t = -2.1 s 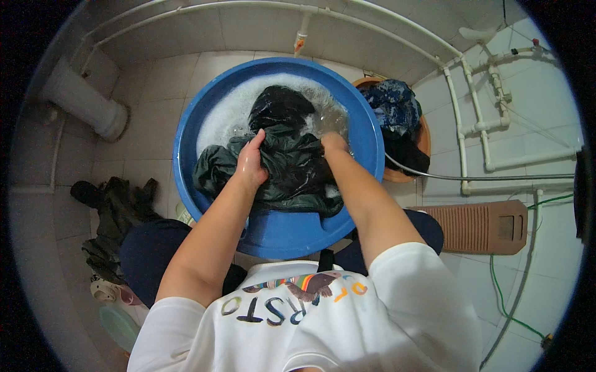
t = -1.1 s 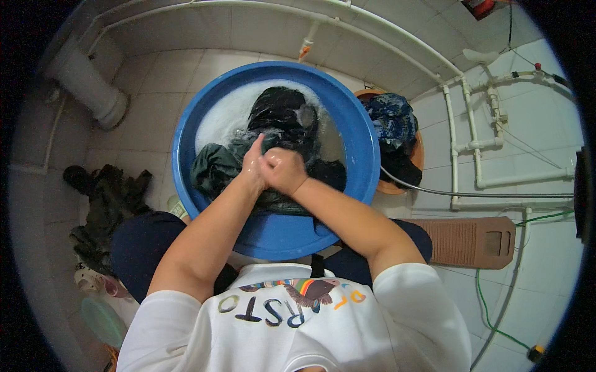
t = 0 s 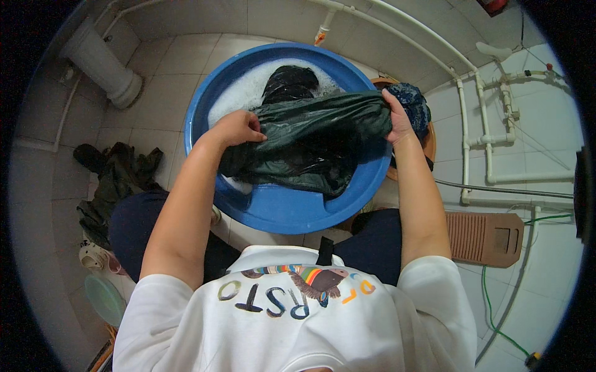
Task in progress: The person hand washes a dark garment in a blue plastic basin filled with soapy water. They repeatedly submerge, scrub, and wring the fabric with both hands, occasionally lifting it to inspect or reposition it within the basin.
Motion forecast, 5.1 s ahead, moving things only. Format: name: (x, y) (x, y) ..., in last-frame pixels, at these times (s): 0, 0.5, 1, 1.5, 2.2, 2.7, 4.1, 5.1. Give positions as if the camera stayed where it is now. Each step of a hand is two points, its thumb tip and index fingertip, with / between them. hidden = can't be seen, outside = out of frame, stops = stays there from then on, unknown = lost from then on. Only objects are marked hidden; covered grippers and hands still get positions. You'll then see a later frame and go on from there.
left hand: (262, 141)/(257, 131) (272, 116)/(270, 107) (277, 107)/(275, 102) (267, 101)/(276, 103) (270, 112)/(280, 121) (273, 114)/(271, 105) (278, 115)/(273, 109) (262, 111)/(274, 121)
right hand: (386, 92)/(369, 94) (334, 137)/(339, 120) (330, 138)/(332, 133) (271, 154)/(272, 137) (285, 116)/(289, 107) (319, 117)/(327, 114) (322, 125)/(328, 128) (257, 144)/(266, 144)

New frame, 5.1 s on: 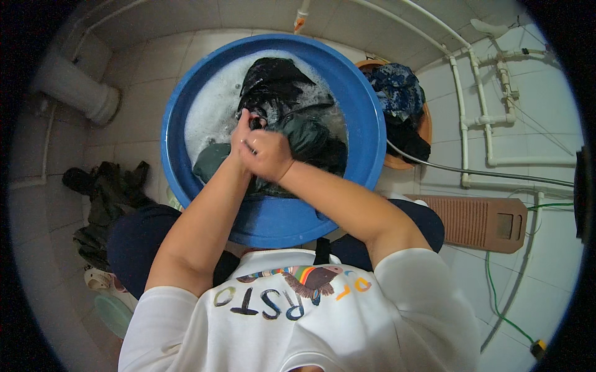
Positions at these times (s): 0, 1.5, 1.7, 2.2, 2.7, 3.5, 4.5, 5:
dark green garment: (284, 132) (280, 137) (281, 130) (282, 139) (272, 133) (279, 136) (277, 132) (277, 138)
left hand: (244, 110)/(258, 119) (256, 116)/(267, 119) (245, 110)/(264, 119) (237, 107)/(256, 106) (248, 108)/(260, 108) (249, 105)/(273, 109) (247, 114)/(262, 112) (252, 109)/(267, 113)
right hand: (239, 148)/(249, 147) (262, 113)/(266, 120) (239, 151)/(248, 153) (308, 124)/(321, 121) (260, 140)/(267, 136) (301, 90)/(306, 97) (239, 161)/(249, 151) (264, 121)/(275, 121)

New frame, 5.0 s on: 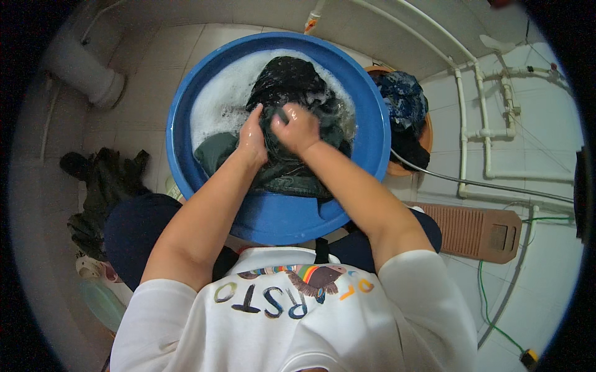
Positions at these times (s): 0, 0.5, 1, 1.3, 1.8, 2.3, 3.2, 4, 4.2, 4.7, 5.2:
left hand: (262, 104)/(276, 109) (265, 104)/(282, 107) (258, 106)/(269, 103) (259, 108)/(271, 113) (257, 101)/(277, 104) (259, 102)/(271, 103) (256, 103)/(275, 106) (254, 104)/(270, 106) (254, 110)/(268, 110) (267, 99)/(283, 107) (270, 121)/(252, 89)
right hand: (274, 117)/(284, 117) (318, 118)/(328, 122) (243, 160)/(255, 151) (264, 127)/(275, 129) (312, 111)/(324, 115) (292, 114)/(301, 110) (289, 105)/(299, 106) (251, 156)/(259, 144) (249, 157)/(257, 146) (288, 116)/(301, 114) (310, 117)/(324, 116)

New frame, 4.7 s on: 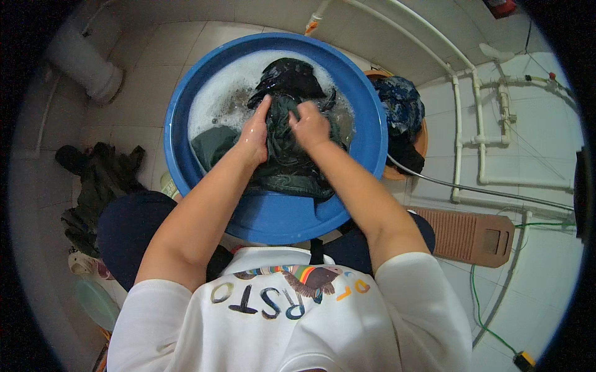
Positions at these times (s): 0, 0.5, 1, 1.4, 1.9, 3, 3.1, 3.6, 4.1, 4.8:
dark green garment: (283, 138) (285, 130) (272, 128) (273, 127) (270, 130) (282, 132) (270, 125) (275, 131) (264, 133) (272, 128)
left hand: (267, 98)/(282, 106) (269, 120)/(253, 87) (218, 78)/(228, 80) (260, 120)/(252, 99) (222, 74)/(226, 75) (261, 91)/(265, 90) (233, 76)/(249, 74) (214, 75)/(234, 77) (238, 93)/(243, 97) (240, 104)/(256, 102)
right hand: (287, 115)/(300, 114) (309, 117)/(323, 117) (311, 99)/(321, 93) (299, 128)/(309, 114) (320, 184)/(325, 175) (297, 91)/(291, 68) (287, 118)/(285, 85) (309, 106)/(303, 113) (285, 102)/(301, 94) (237, 146)/(240, 130)

